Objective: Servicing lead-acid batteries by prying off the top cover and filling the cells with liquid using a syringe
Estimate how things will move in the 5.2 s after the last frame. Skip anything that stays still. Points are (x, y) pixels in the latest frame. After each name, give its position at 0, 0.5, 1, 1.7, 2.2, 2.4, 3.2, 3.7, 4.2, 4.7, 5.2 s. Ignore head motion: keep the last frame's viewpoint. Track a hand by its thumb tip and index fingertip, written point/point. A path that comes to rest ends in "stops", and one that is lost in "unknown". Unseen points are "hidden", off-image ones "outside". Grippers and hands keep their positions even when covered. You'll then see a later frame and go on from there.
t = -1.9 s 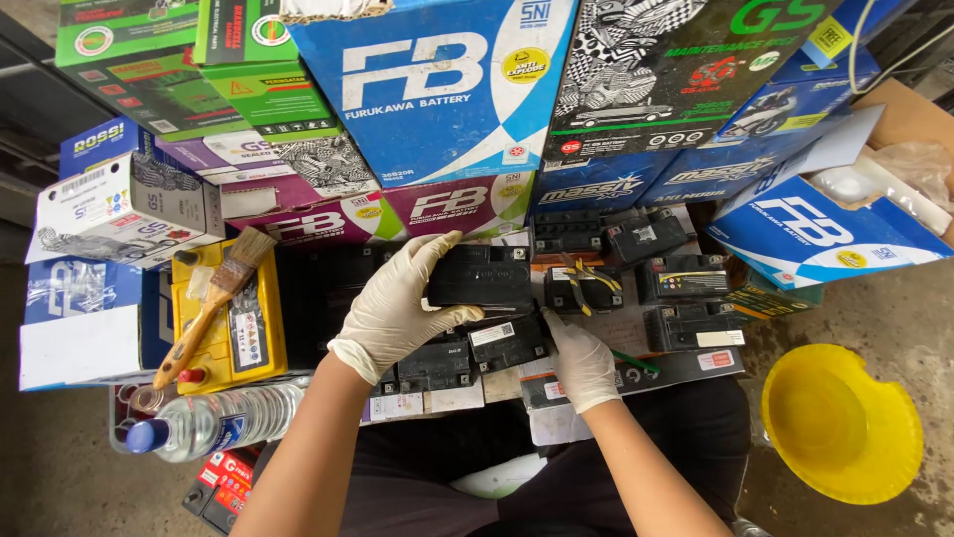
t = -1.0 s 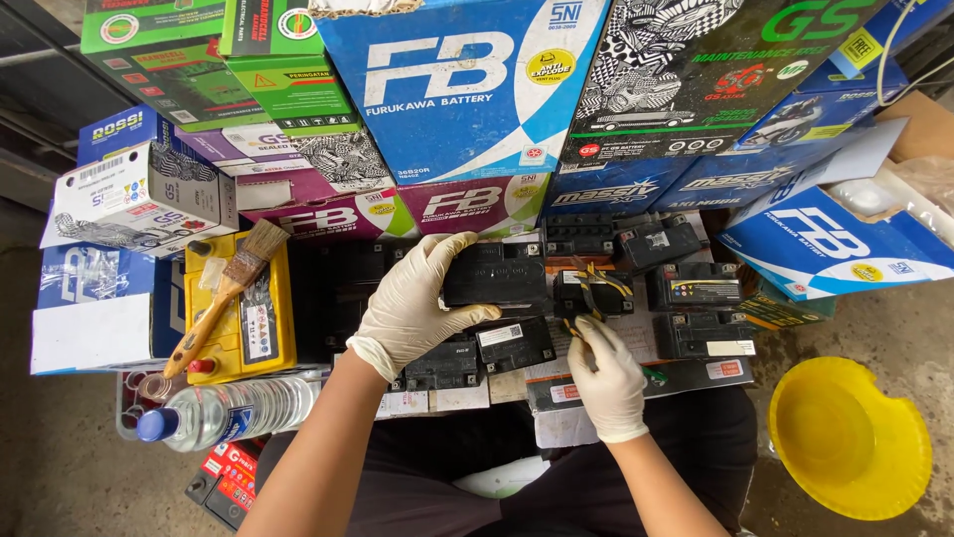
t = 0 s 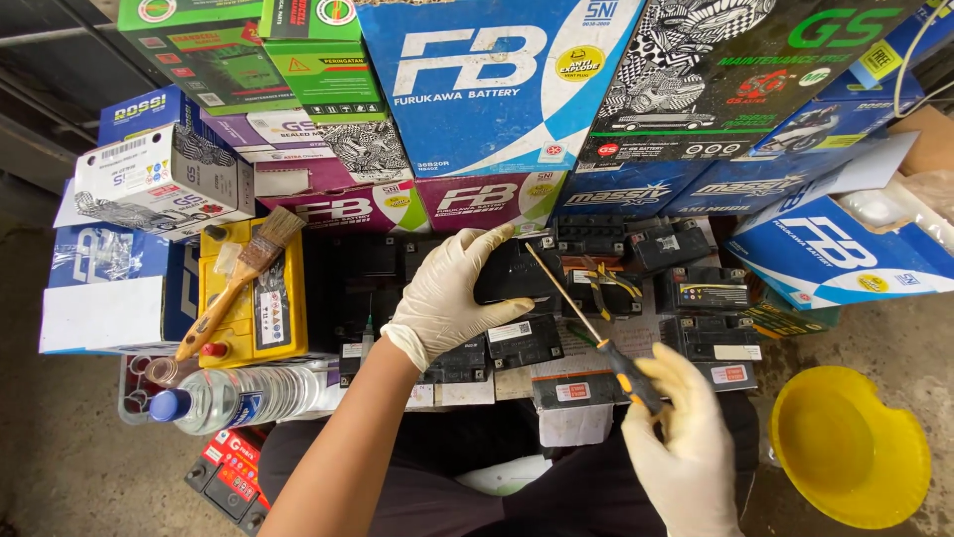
flat screwdriver with black and orange handle: (599, 340) (604, 349) (593, 341) (581, 336) (591, 339) (588, 338) (586, 311) (573, 340) (578, 336) (563, 334) (558, 332)
left hand: (530, 307)/(513, 225) (532, 310)/(515, 233) (539, 308)/(523, 231) (541, 307)/(523, 232) (540, 307)/(523, 230) (541, 307)/(524, 230) (541, 307)/(524, 231) (542, 306)/(522, 231) (512, 311)/(471, 210) (513, 312)/(492, 239) (512, 310)/(490, 238)
right hand: (636, 411)/(658, 349) (617, 389)/(615, 348) (625, 397)/(603, 340) (609, 389)/(590, 338) (628, 398)/(602, 340) (627, 397)/(598, 337) (621, 343)/(586, 314) (600, 397)/(582, 344) (604, 385)/(586, 334) (590, 379)/(573, 331) (616, 398)/(577, 353)

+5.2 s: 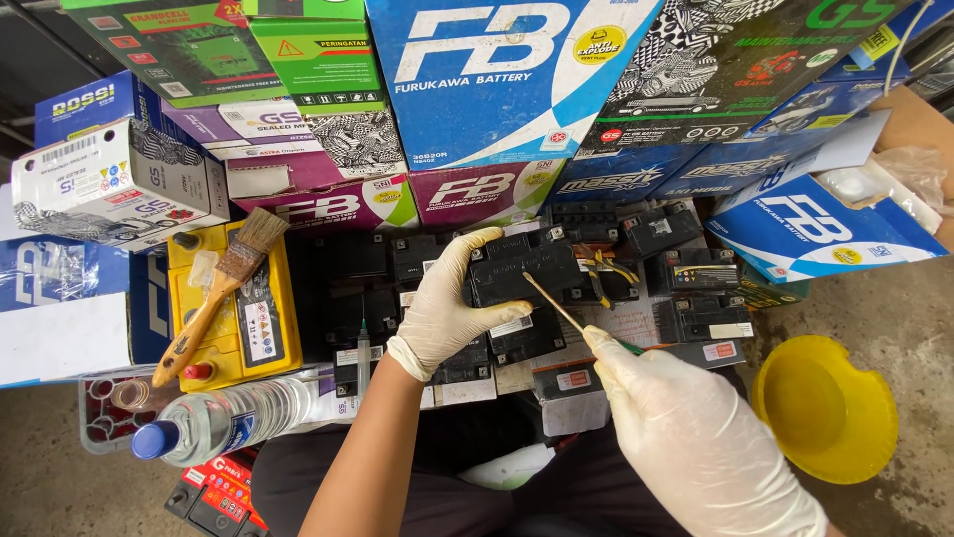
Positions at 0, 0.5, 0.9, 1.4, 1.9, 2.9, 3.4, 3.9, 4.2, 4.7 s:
flat screwdriver with black and orange handle: (580, 328) (575, 337) (574, 321) (565, 340) (562, 339) (573, 334) (579, 319) (557, 335) (561, 331) (565, 335)
right hand: (644, 392)/(603, 349) (599, 389)/(586, 338) (616, 373)/(590, 323) (582, 395)/(571, 340) (580, 395)/(568, 338) (599, 389)/(581, 332) (615, 361)/(579, 316) (570, 391)/(567, 338) (572, 388)/(566, 330) (579, 390)/(572, 334)

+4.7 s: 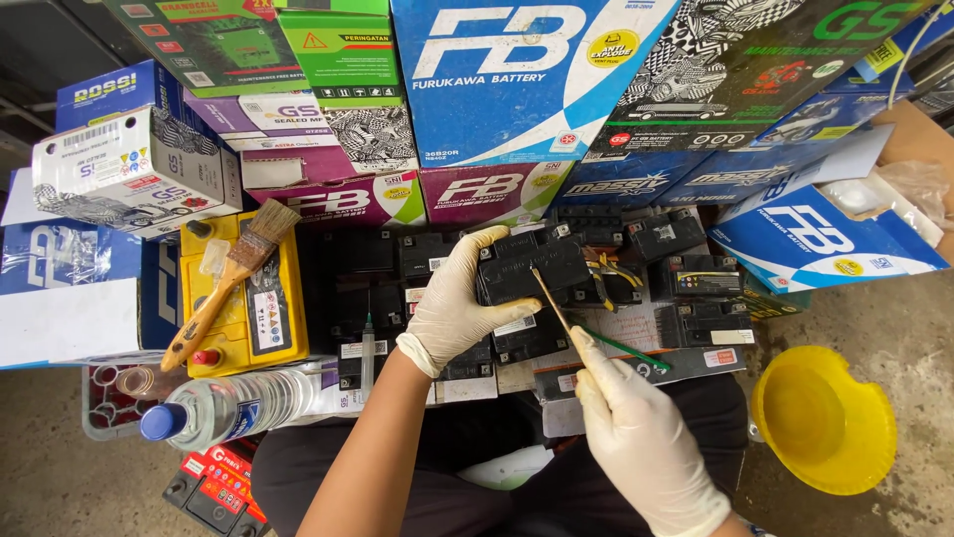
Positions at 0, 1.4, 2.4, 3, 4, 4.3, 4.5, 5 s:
flat screwdriver with black and orange handle: (569, 330) (575, 321) (571, 327) (580, 306) (577, 314) (580, 307) (571, 318) (571, 324)
right hand: (582, 385)/(576, 330) (610, 369)/(578, 316) (599, 376)/(577, 326) (619, 336)/(578, 310) (617, 360)/(580, 309) (618, 335)/(575, 306) (603, 360)/(577, 314) (605, 367)/(581, 318)

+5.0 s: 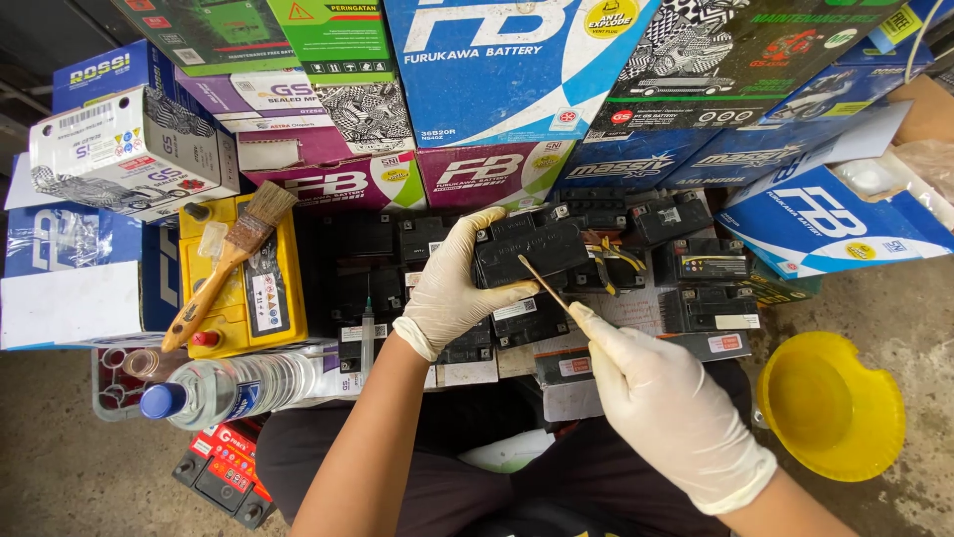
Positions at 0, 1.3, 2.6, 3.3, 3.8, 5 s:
flat screwdriver with black and orange handle: (566, 307) (560, 304) (564, 309) (580, 293) (568, 309) (569, 295)
right hand: (600, 351)/(576, 301) (575, 355)/(570, 302) (579, 354)/(573, 307) (620, 330)/(578, 288) (592, 349)/(575, 306) (610, 335)/(574, 287)

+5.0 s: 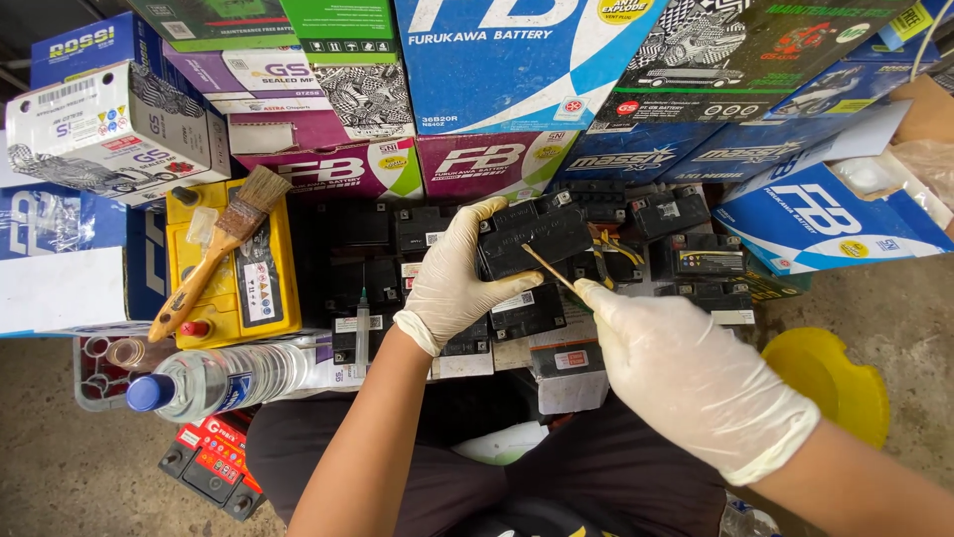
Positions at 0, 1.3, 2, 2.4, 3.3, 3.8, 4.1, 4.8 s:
flat screwdriver with black and orange handle: (574, 288) (563, 300) (559, 303) (554, 302) (542, 308) stops
right hand: (615, 329)/(579, 280) (587, 344)/(569, 296) (581, 340)/(564, 299) (581, 340)/(557, 295) (566, 345)/(544, 305) (559, 344)/(547, 306) (565, 344)/(547, 305) (569, 346)/(551, 305)

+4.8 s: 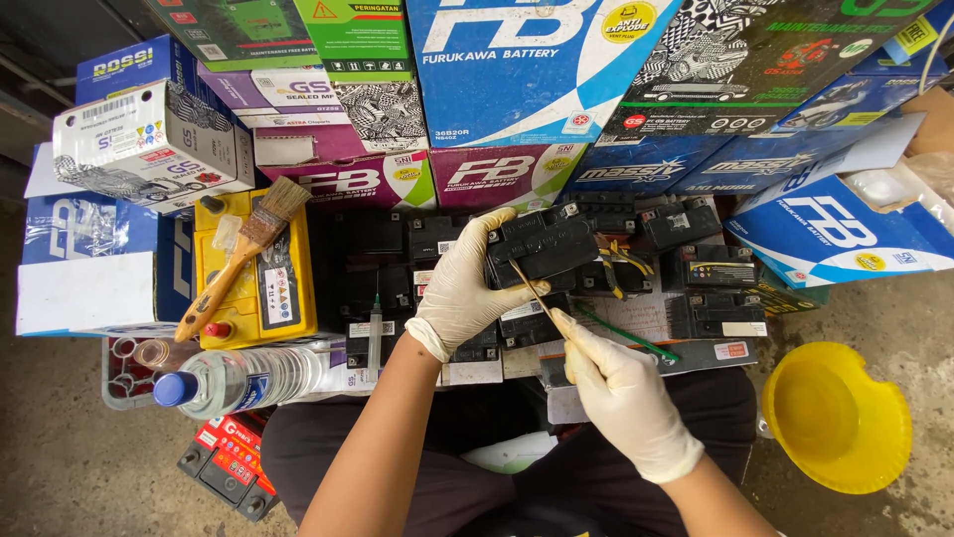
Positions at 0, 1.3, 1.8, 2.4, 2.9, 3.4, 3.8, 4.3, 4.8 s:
flat screwdriver with black and orange handle: (549, 312) (560, 310) (566, 311) (605, 295) (609, 290) (614, 285) (624, 273) (619, 275) (601, 295)
left hand: (545, 286)/(514, 213) (510, 243)/(515, 211) (511, 245)/(514, 213) (529, 257)/(535, 232) stops
right hand: (574, 352)/(556, 312) (580, 349)/(565, 310) (591, 353)/(574, 311) (635, 328)/(609, 292) (638, 317)/(610, 285) (643, 311)/(612, 288) (659, 283)/(620, 277) (655, 288)/(615, 276) (625, 328)/(607, 287)

